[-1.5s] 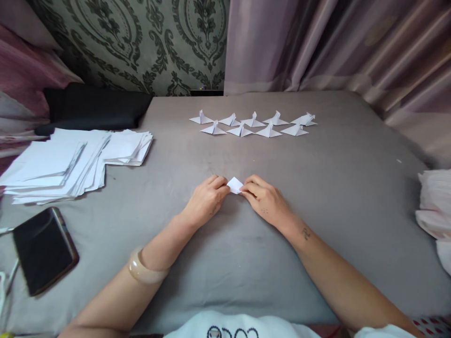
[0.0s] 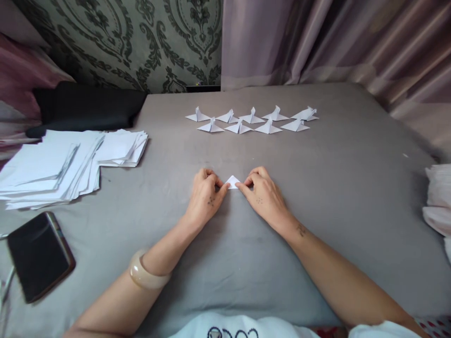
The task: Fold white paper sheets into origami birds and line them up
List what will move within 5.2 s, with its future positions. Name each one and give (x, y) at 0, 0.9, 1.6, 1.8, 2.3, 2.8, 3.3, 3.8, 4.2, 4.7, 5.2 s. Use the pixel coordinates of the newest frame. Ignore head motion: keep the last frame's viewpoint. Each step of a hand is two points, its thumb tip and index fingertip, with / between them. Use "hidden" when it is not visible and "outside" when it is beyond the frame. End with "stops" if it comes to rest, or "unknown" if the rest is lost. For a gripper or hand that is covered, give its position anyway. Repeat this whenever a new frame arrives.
white origami paper sheet: (233, 182) (235, 180) (232, 178) (231, 181) (230, 179) (230, 180) (228, 185) (217, 182) (221, 196) (231, 193) (228, 178)
left hand: (227, 185)/(222, 188) (225, 187)/(226, 186) (219, 186)/(226, 178) (222, 190)/(227, 176) (223, 189)/(227, 176) (224, 187)/(228, 176) (216, 175)/(223, 176) (201, 166)/(202, 172) (213, 173)/(214, 178) (241, 198)/(234, 182) (216, 177)/(211, 180)
right hand: (239, 183)/(245, 187) (246, 187)/(243, 181) (235, 188)/(235, 177) (232, 192)/(235, 178) (234, 188)/(237, 177) (233, 186)/(234, 176) (230, 190)/(233, 189) (230, 194)/(236, 186) (225, 195)/(226, 193) (232, 195)/(237, 193) (242, 180)/(249, 178)

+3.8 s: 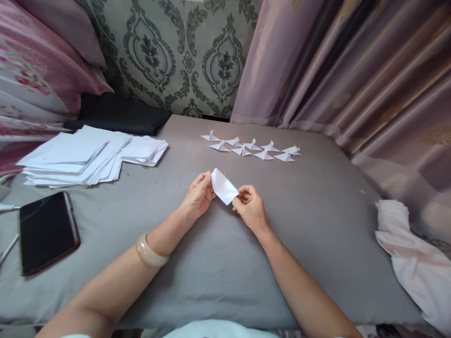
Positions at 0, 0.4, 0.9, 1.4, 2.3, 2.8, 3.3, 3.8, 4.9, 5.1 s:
white origami paper sheet: (223, 187) (225, 197) (234, 196) (232, 186) (228, 189) (230, 187) (232, 185) stops
left hand: (215, 171)/(212, 177) (223, 178)/(221, 183) (243, 198)/(238, 188) (223, 183)/(217, 185) (223, 197)/(227, 190) (229, 202)/(228, 201) (231, 195)/(229, 196) (231, 192)/(229, 192) stops
right hand: (233, 198)/(237, 193) (229, 196)/(229, 197) (234, 198)/(238, 197) (243, 189)/(248, 188) (244, 197)/(234, 190) (242, 205)/(237, 199) (244, 199)/(241, 201) (245, 197)/(242, 201) (249, 197)/(245, 195) (244, 198)/(234, 197)

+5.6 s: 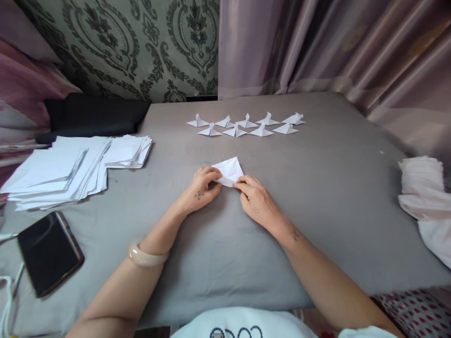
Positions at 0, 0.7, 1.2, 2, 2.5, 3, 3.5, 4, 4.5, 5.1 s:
left hand: (220, 185)/(224, 182) (226, 180)/(222, 161) (227, 188)/(235, 187) (222, 194)/(242, 187) (225, 187)/(235, 187) (218, 186)/(229, 186) (233, 191)/(229, 193) (231, 183)/(228, 188) (223, 192)/(228, 184) (225, 179)/(220, 168)
right hand: (245, 191)/(229, 187) (245, 193)/(229, 189) (250, 183)/(248, 178) (254, 181)/(253, 179) (240, 185)/(244, 180) (246, 181)/(237, 183) (244, 186)/(242, 187) (243, 184)/(242, 185) (245, 186)/(236, 189) (248, 189)/(233, 188)

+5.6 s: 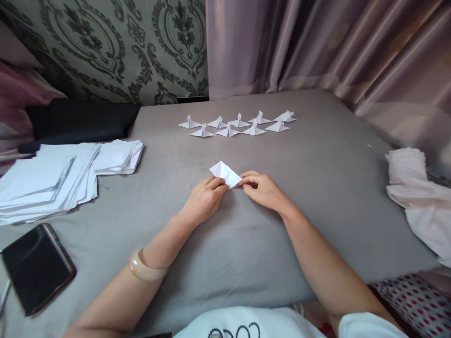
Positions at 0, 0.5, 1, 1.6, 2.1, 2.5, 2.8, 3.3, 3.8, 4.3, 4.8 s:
left hand: (224, 190)/(230, 189) (221, 194)/(234, 187) (222, 192)/(243, 183) (221, 184)/(227, 171) (219, 185)/(224, 169) (226, 193)/(225, 192) (226, 187)/(222, 192) (223, 182)/(222, 183) (210, 192)/(216, 187) (223, 181)/(217, 168) (229, 189)/(233, 186)
right hand: (246, 187)/(236, 188) (252, 182)/(246, 187) (249, 179)/(243, 176) (236, 179)/(234, 180) (244, 181)/(233, 179) (241, 184)/(237, 184) (241, 182)/(239, 184) (239, 180)/(239, 180) (243, 186)/(231, 187) (244, 186)/(231, 187) (247, 184)/(235, 185)

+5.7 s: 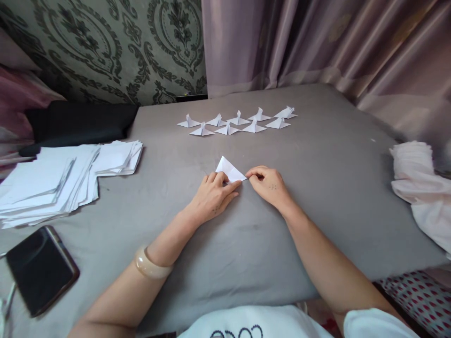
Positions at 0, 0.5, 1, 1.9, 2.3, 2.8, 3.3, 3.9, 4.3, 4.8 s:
left hand: (236, 194)/(241, 182) (233, 190)/(236, 185) (222, 185)/(230, 181) (229, 188)/(225, 194) (230, 185)/(226, 185) (217, 185)/(213, 175) (228, 192)/(233, 189) (228, 195)/(236, 192) (230, 195)/(242, 188) (226, 185)/(230, 178)
right hand: (253, 177)/(245, 177) (241, 179)/(241, 177) (244, 177)/(235, 180) (243, 184)/(241, 187) (242, 184)/(239, 184) (244, 190)/(231, 192) (244, 190)/(231, 191) (257, 173)/(251, 174) (250, 174)/(248, 174) (236, 173)/(235, 178)

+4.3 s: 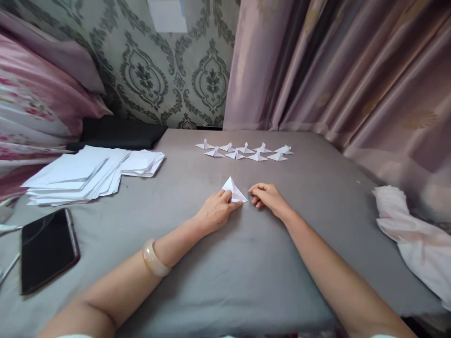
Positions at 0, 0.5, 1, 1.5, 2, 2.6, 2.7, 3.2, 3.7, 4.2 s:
white origami paper sheet: (233, 192) (233, 193) (224, 185) (223, 188) (229, 183) (232, 187) (232, 186) (232, 192) (231, 198) (231, 196)
left hand: (231, 207)/(242, 204) (230, 197)/(234, 192) (216, 176)/(218, 179) (219, 179)/(221, 180) (227, 187)/(225, 176) (230, 190)/(229, 185) (229, 190)/(229, 185) (230, 188)/(230, 191) stops
right hand: (251, 192)/(248, 193) (239, 189)/(237, 194) (252, 178)/(246, 179) (230, 193)/(235, 187) (238, 186)/(237, 181) (238, 187)/(237, 184) (237, 188)/(237, 185) (236, 190)/(234, 190) (235, 194)/(234, 195) (233, 190)/(235, 187)

